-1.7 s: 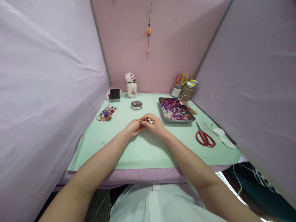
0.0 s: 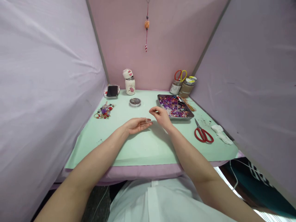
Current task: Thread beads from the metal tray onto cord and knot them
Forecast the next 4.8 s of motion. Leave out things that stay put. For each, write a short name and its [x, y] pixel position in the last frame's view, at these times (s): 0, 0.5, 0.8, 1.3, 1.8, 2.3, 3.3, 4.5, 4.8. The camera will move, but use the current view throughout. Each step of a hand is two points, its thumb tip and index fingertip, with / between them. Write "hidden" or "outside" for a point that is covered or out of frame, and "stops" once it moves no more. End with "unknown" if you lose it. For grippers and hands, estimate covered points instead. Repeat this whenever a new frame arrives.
right hand: [151, 112]/[150, 113] [150, 114]/[148, 118] [149, 115]/[148, 118] [149, 117]/[147, 119] [149, 117]/[148, 119] [149, 117]/[147, 119] [149, 118]/[147, 120] [148, 118]/[146, 120] [150, 116]/[149, 115]

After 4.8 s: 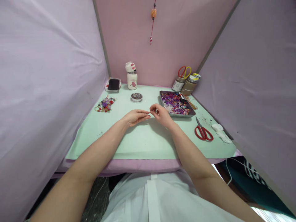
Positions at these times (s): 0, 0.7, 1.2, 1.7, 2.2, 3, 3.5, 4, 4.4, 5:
clear cord with small pale beads: [149, 113] [148, 115] [149, 115] [148, 113] [144, 113] [147, 111] [147, 110] [147, 108] [148, 111] [147, 111]
left hand: [146, 115]/[148, 113] [149, 117]/[150, 115] [148, 116]/[150, 115] [146, 113]/[148, 111] [145, 108]/[145, 106] [144, 108]/[146, 106] [142, 106]/[145, 107] [139, 105]/[140, 108] [145, 105]/[142, 109] [142, 106]/[142, 108]
right hand: [151, 111]/[150, 110] [149, 112]/[149, 114] [148, 111]/[149, 114] [150, 110]/[149, 109] [143, 113]/[145, 114] [150, 109]/[150, 112] [150, 109]/[150, 111] [156, 103]/[157, 105] [154, 105]/[157, 106] [153, 106]/[156, 108]

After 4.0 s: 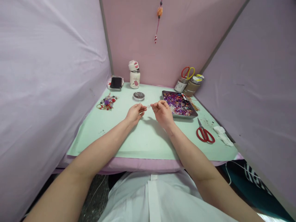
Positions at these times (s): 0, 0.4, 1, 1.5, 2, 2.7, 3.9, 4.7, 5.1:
clear cord with small pale beads: [149, 107] [150, 110] [150, 110] [151, 109] [153, 112] [152, 110] stops
left hand: [141, 104]/[142, 107] [147, 104]/[144, 108] [144, 106]/[145, 107] [147, 112]/[150, 102] [145, 111]/[142, 104] [150, 110]/[151, 110] [150, 113]/[153, 109] [147, 110]/[145, 109] [151, 111]/[150, 109]
right hand: [159, 103]/[159, 105] [157, 104]/[160, 106] [156, 106]/[159, 107] [156, 106]/[158, 107] [160, 105]/[164, 106] [159, 104]/[162, 106] [156, 106]/[159, 108] [152, 107]/[153, 110] [154, 106]/[155, 108]

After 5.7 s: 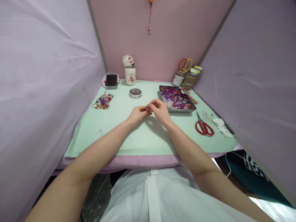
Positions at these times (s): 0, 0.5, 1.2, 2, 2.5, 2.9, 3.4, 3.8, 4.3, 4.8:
clear cord with small pale beads: [150, 110] [149, 105] [148, 105] [149, 107] [149, 108] [150, 110] [150, 109] [151, 108] [149, 105] [147, 104]
left hand: [153, 111]/[152, 111] [145, 102]/[145, 102] [146, 102]/[147, 103] [145, 101]/[145, 103] [147, 104]/[147, 106] [149, 110]/[149, 113] [149, 110]/[147, 114] [149, 111]/[146, 114] [146, 108]/[144, 112] [144, 105]/[141, 110]
right hand: [149, 105]/[150, 106] [151, 102]/[151, 103] [151, 100]/[150, 102] [152, 100]/[152, 103] [151, 101]/[152, 104] [151, 101]/[152, 104] [153, 100]/[152, 101] [153, 101]/[154, 100] [152, 102]/[152, 102] [151, 103]/[151, 105]

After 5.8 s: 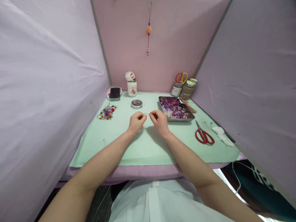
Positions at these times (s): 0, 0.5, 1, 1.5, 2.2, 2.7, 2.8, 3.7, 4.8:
clear cord with small pale beads: [148, 115] [148, 115] [147, 117] [148, 119] [148, 119] [149, 119] [149, 119] [153, 120] [151, 117]
left hand: [146, 115]/[143, 120] [145, 116]/[143, 121] [146, 118]/[144, 122] [147, 120]/[145, 124] [147, 120]/[145, 123] [148, 121]/[145, 124] [148, 120]/[145, 124] [149, 122]/[146, 125] [145, 117]/[146, 119]
right hand: [151, 114]/[151, 116] [150, 115]/[150, 117] [148, 116]/[149, 112] [148, 119]/[148, 115] [148, 119]/[150, 115] [148, 120]/[149, 117] [148, 120]/[149, 117] [155, 110]/[154, 114] [151, 114]/[153, 116]

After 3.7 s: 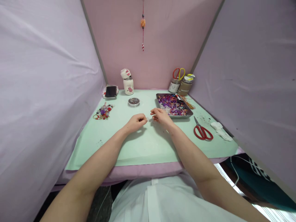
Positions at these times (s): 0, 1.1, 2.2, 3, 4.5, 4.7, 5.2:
clear cord with small pale beads: [151, 118] [148, 115] stops
left hand: [147, 120]/[144, 124] [143, 116]/[144, 118] [143, 110]/[141, 110] [144, 115]/[144, 116] stops
right hand: [152, 108]/[152, 112] [148, 112]/[150, 114] stops

